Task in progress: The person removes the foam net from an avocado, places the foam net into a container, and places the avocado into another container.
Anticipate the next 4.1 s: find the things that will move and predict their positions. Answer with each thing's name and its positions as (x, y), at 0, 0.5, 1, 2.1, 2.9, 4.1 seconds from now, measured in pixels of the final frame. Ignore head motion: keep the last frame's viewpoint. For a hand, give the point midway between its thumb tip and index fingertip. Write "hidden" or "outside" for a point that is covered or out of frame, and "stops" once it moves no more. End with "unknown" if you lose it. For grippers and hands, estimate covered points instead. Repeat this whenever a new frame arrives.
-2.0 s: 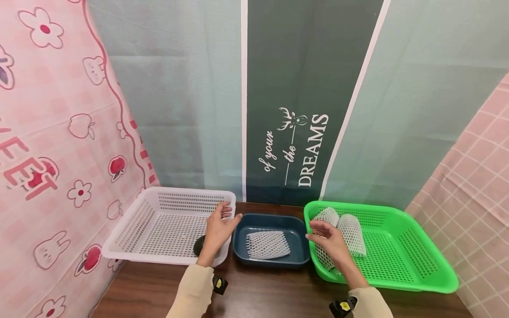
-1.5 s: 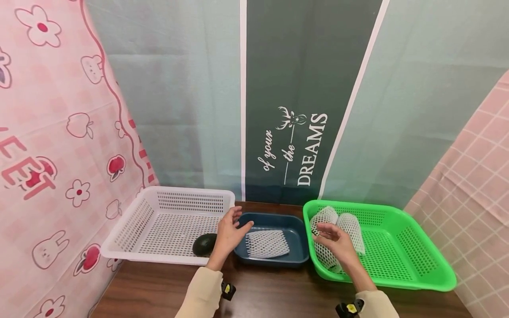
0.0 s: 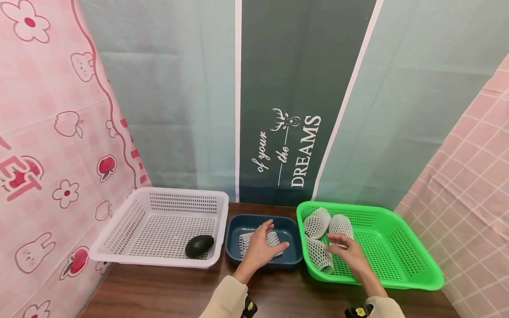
left hand: (285, 234) (297, 240) (309, 249) (320, 255) unknown
right hand: (333, 243) (332, 245) (330, 246) (325, 253) (323, 254) (329, 248)

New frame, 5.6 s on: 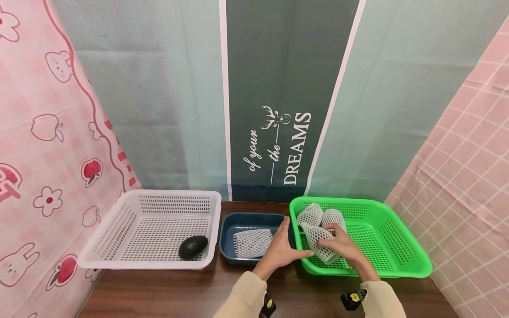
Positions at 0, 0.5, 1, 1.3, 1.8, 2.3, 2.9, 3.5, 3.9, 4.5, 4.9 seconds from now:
white foam net: (320, 243) (321, 239) (319, 236) (316, 234) (311, 234) (304, 237) (291, 243) (283, 253) (278, 251) (273, 245) (270, 249)
dark green avocado: (320, 243) (321, 239) (319, 236) (317, 234) (313, 234) (306, 237) (294, 245) (287, 254) (282, 253) (274, 246) (272, 250)
left hand: (306, 234) (302, 234) (302, 232) (301, 233) (293, 232) (288, 233) (285, 234) (280, 244) (276, 245) (267, 241) (266, 246)
right hand: (327, 238) (328, 237) (328, 234) (324, 234) (318, 234) (312, 239) (301, 248) (291, 259) (287, 253) (290, 244) (290, 250)

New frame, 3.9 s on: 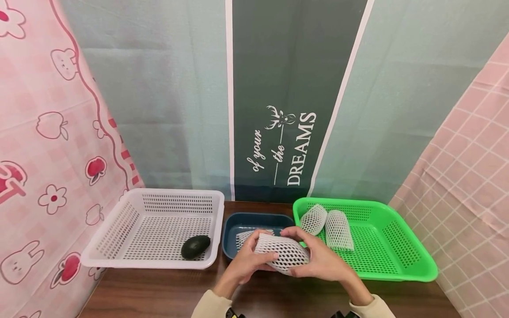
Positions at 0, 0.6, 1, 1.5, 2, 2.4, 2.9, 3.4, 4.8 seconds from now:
white foam net: (282, 253) (277, 246) (274, 250) (270, 262) (265, 273) (262, 284) (261, 294) stops
dark green avocado: (286, 254) (278, 247) (276, 251) (273, 263) (268, 275) (265, 286) (263, 296) (263, 300) (261, 296)
left hand: (280, 246) (271, 242) (270, 247) (264, 258) (259, 272) (257, 283) (256, 293) (256, 300) unknown
right hand: (291, 254) (294, 245) (295, 251) (291, 262) (286, 275) (283, 285) (282, 296) (281, 303) (286, 302)

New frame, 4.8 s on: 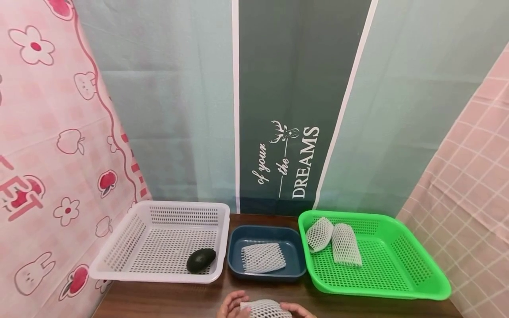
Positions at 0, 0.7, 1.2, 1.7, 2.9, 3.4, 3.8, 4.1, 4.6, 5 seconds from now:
white foam net: (266, 310) (265, 311) (266, 310) (268, 309) (295, 311) (307, 295) (304, 278) (299, 268) (290, 256) (279, 250)
dark green avocado: (266, 311) (263, 314) (260, 314) (255, 313) (240, 307) (216, 290) (203, 273) (193, 263) (181, 251) (175, 245)
right hand: (292, 317) (285, 316) outside (291, 317) (327, 310) (336, 289) (327, 276) (319, 269) (310, 256) (298, 249)

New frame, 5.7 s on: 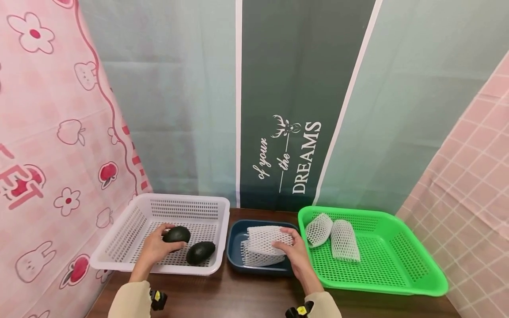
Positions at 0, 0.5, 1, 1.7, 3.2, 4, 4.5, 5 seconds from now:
white foam net: (269, 241) (265, 245) stops
dark green avocado: (177, 236) (176, 238) (176, 245) (175, 249) stops
left hand: (182, 238) (181, 241) (181, 248) (181, 252) (179, 245) (188, 209) (215, 210) (242, 220)
right hand: (283, 237) (278, 241) (276, 244) (272, 248) (271, 234) (288, 225) (309, 220) (328, 218)

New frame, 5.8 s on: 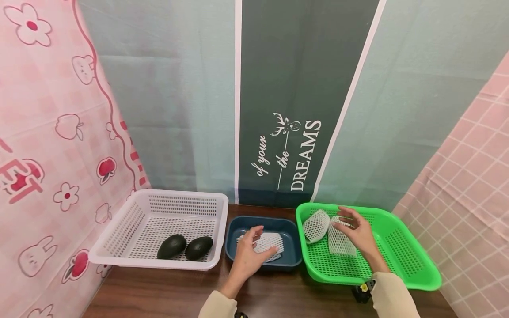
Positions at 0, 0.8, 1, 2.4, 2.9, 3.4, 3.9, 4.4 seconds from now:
left hand: (276, 240) (296, 251) (302, 254) (321, 259) (322, 256) unknown
right hand: (344, 217) (353, 217) (355, 217) (352, 225) (352, 227) (350, 227) (352, 227) (347, 232)

